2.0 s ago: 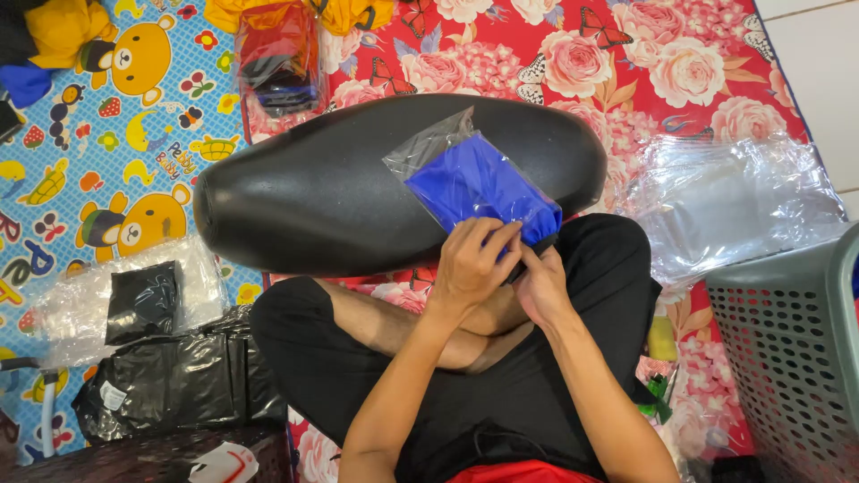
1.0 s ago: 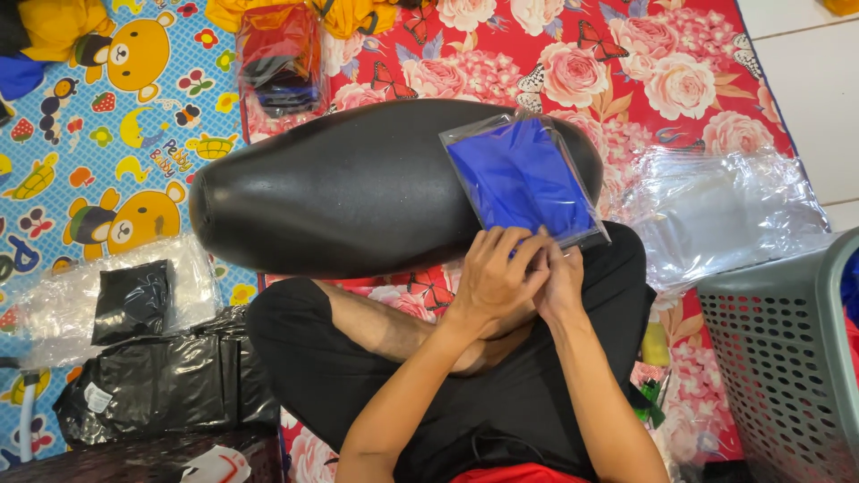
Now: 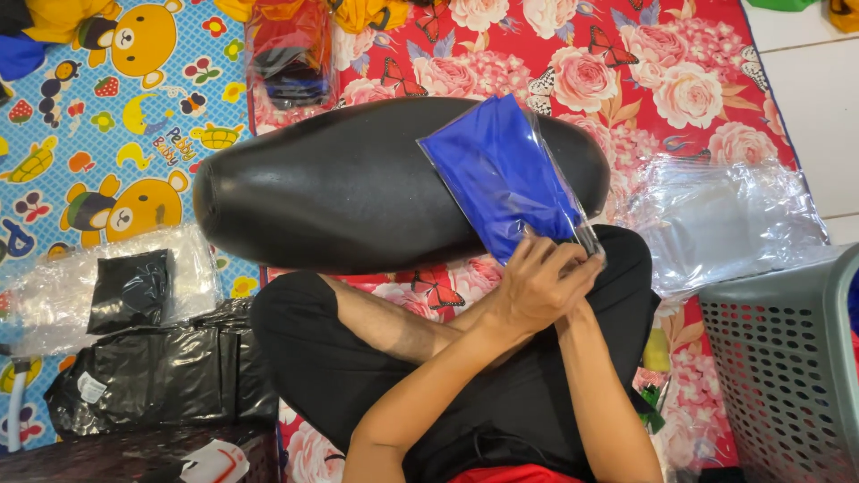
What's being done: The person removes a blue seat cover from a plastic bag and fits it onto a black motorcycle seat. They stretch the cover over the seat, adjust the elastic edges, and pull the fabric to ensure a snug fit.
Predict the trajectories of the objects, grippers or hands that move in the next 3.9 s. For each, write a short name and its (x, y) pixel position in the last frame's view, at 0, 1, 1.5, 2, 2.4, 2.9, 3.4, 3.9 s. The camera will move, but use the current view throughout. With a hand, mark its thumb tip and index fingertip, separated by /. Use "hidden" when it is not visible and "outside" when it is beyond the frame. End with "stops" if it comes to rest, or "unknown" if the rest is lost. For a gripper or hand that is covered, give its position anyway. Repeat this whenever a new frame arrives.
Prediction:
folded blue seat cover in clear plastic bag: (505, 178) (468, 170) (462, 174) (459, 175) (464, 143) (449, 155) stops
left hand: (599, 261)/(598, 259) (417, 183)/(427, 180) (415, 185)/(413, 186) (409, 181)/(422, 180) (457, 189)/(440, 183) (445, 226)/(442, 221) (441, 221)/(415, 208) (428, 223)/(415, 216)
right hand: (532, 228)/(538, 222) (500, 191)/(504, 182) (505, 177)/(496, 187) (508, 200)/(510, 212) (500, 179)/(508, 194) (487, 190)/(488, 208) stops

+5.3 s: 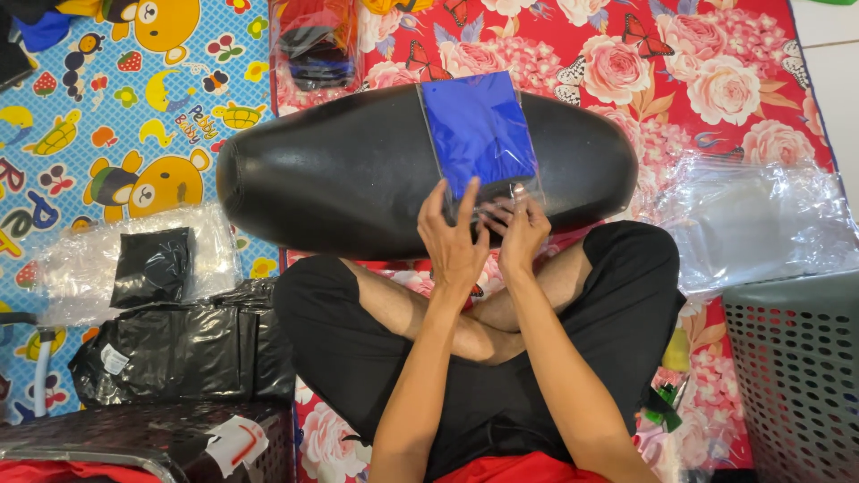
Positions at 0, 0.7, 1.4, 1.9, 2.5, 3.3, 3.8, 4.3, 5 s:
left hand: (478, 221)/(475, 180) (473, 210)/(481, 212) (456, 227)/(460, 231) (541, 195)/(557, 167) (513, 217)/(527, 191) (524, 217)/(514, 192) (526, 217)/(525, 195) (526, 216)/(526, 194) (478, 175)/(482, 168)
right hand: (517, 186)/(506, 196) (549, 194)/(544, 201) (548, 204)/(554, 217) (544, 213)/(552, 218) (473, 186)/(474, 151) (461, 171)/(442, 152) (444, 148)/(438, 114) (440, 145)/(439, 109) (510, 177)/(528, 179)

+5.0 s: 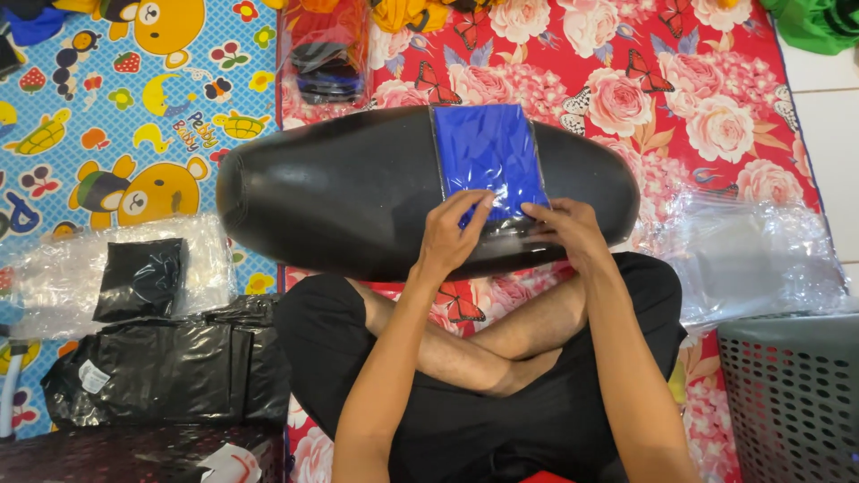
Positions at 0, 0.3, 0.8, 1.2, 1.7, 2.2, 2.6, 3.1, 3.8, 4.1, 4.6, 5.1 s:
folded blue seat cover in clear plastic bag: (490, 166) (489, 169) (476, 78) (394, 60) (324, 45) (325, 31) stops
black motorcycle seat: (425, 192) (425, 192) (425, 192) (425, 192) (425, 192) (425, 192) (425, 192) (425, 192) (442, 194) (441, 201) (433, 195) (412, 196)
left hand: (493, 203)/(497, 196) (416, 164)/(432, 168) (392, 151)/(412, 155) (422, 158)/(429, 168) (436, 185)/(435, 188) (435, 180)/(435, 188) (433, 172)/(434, 189) (443, 180)/(447, 195) (439, 461)/(431, 451) (448, 471)/(459, 404) (370, 225)/(378, 225) (236, 170)/(225, 179)
right hand: (522, 204)/(536, 206) (520, 202)/(530, 204) (513, 80)/(514, 70) unknown

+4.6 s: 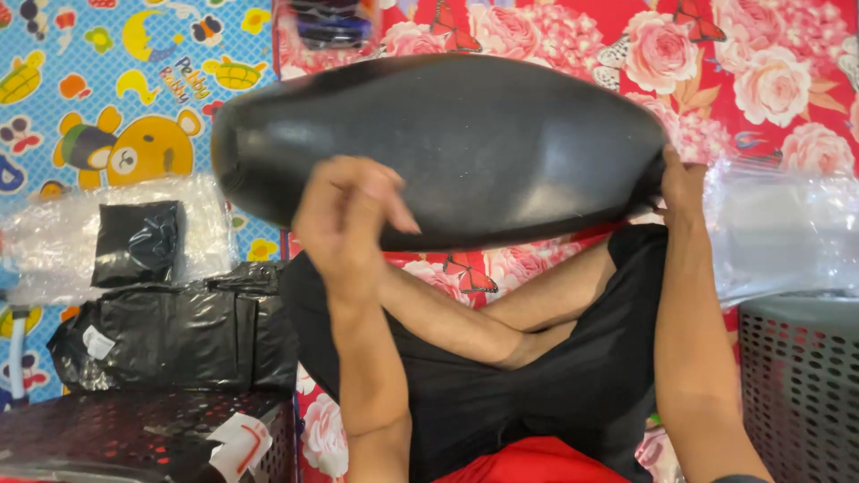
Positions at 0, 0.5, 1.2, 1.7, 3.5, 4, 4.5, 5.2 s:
black motorcycle seat: (440, 150) (413, 152) (443, 156) (416, 154) (471, 209) stops
blue seat cover with black elastic trim: hidden outside outside outside hidden outside (342, 287) (537, 151)
left hand: (371, 185)/(380, 185) (223, 118)/(213, 130) (261, 116)/(244, 134) (240, 133)/(227, 136) outside unknown
right hand: (668, 143)/(684, 161) (665, 140)/(673, 164) (692, 141)/(692, 166) (833, 240)/outside unknown

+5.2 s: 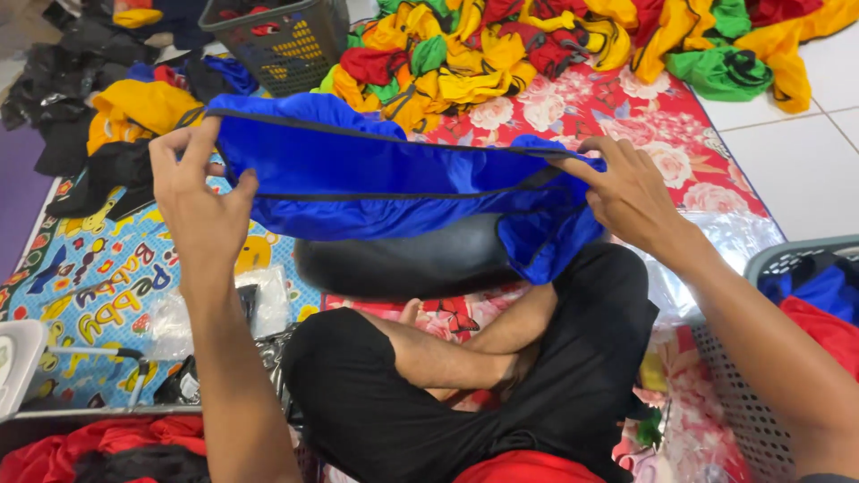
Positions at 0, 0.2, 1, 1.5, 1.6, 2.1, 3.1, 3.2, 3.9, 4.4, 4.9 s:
blue seat cover with black elastic trim: (409, 174) (442, 170) (494, 188) (438, 173) (435, 173) (437, 165) (448, 200) (448, 200) (442, 200) (445, 189) (436, 200)
left hand: (242, 174)/(218, 114) (268, 160)/(250, 86) (302, 159)/(303, 133) (261, 196)/(257, 172) (261, 199)/(255, 174) (266, 204)/(261, 199) (405, 264)/(417, 258) (442, 264)/(445, 255) (436, 240)/(439, 243) (472, 238)/(451, 218) (462, 225)/(463, 220)
right hand: (597, 186)/(558, 158) (621, 185)/(594, 190) (745, 193)/(726, 179) (691, 113)/(676, 110) (679, 104)/(667, 102) (653, 118)/(637, 119) (505, 254)/(506, 248) (486, 252)/(489, 246) (495, 235)/(499, 233) (499, 219)/(505, 220) (490, 229)/(498, 226)

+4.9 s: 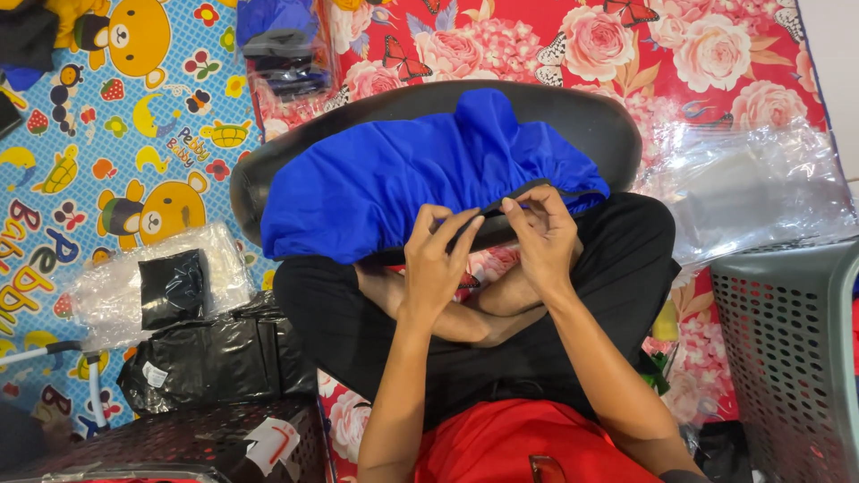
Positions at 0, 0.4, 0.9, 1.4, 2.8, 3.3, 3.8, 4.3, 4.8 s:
blue seat cover with black elastic trim: (432, 174) (433, 186) (438, 190) (441, 192) (485, 189) (502, 196) (514, 197) (512, 198) (540, 199)
left hand: (476, 220)/(477, 210) (471, 220)/(477, 232) (475, 223)/(478, 242) (488, 228)/(492, 235) (557, 224)/(551, 224) (562, 219)/(557, 216) (572, 218)/(562, 214) (556, 220)/(544, 214) (545, 217)/(529, 214)
right hand: (508, 203)/(520, 199) (492, 220)/(486, 197) (508, 220)/(505, 227) (520, 214)/(517, 224) (544, 217)/(539, 229) (563, 233)/(561, 221) (570, 225)/(558, 227) (599, 247)/(590, 233) (671, 398)/(675, 397)

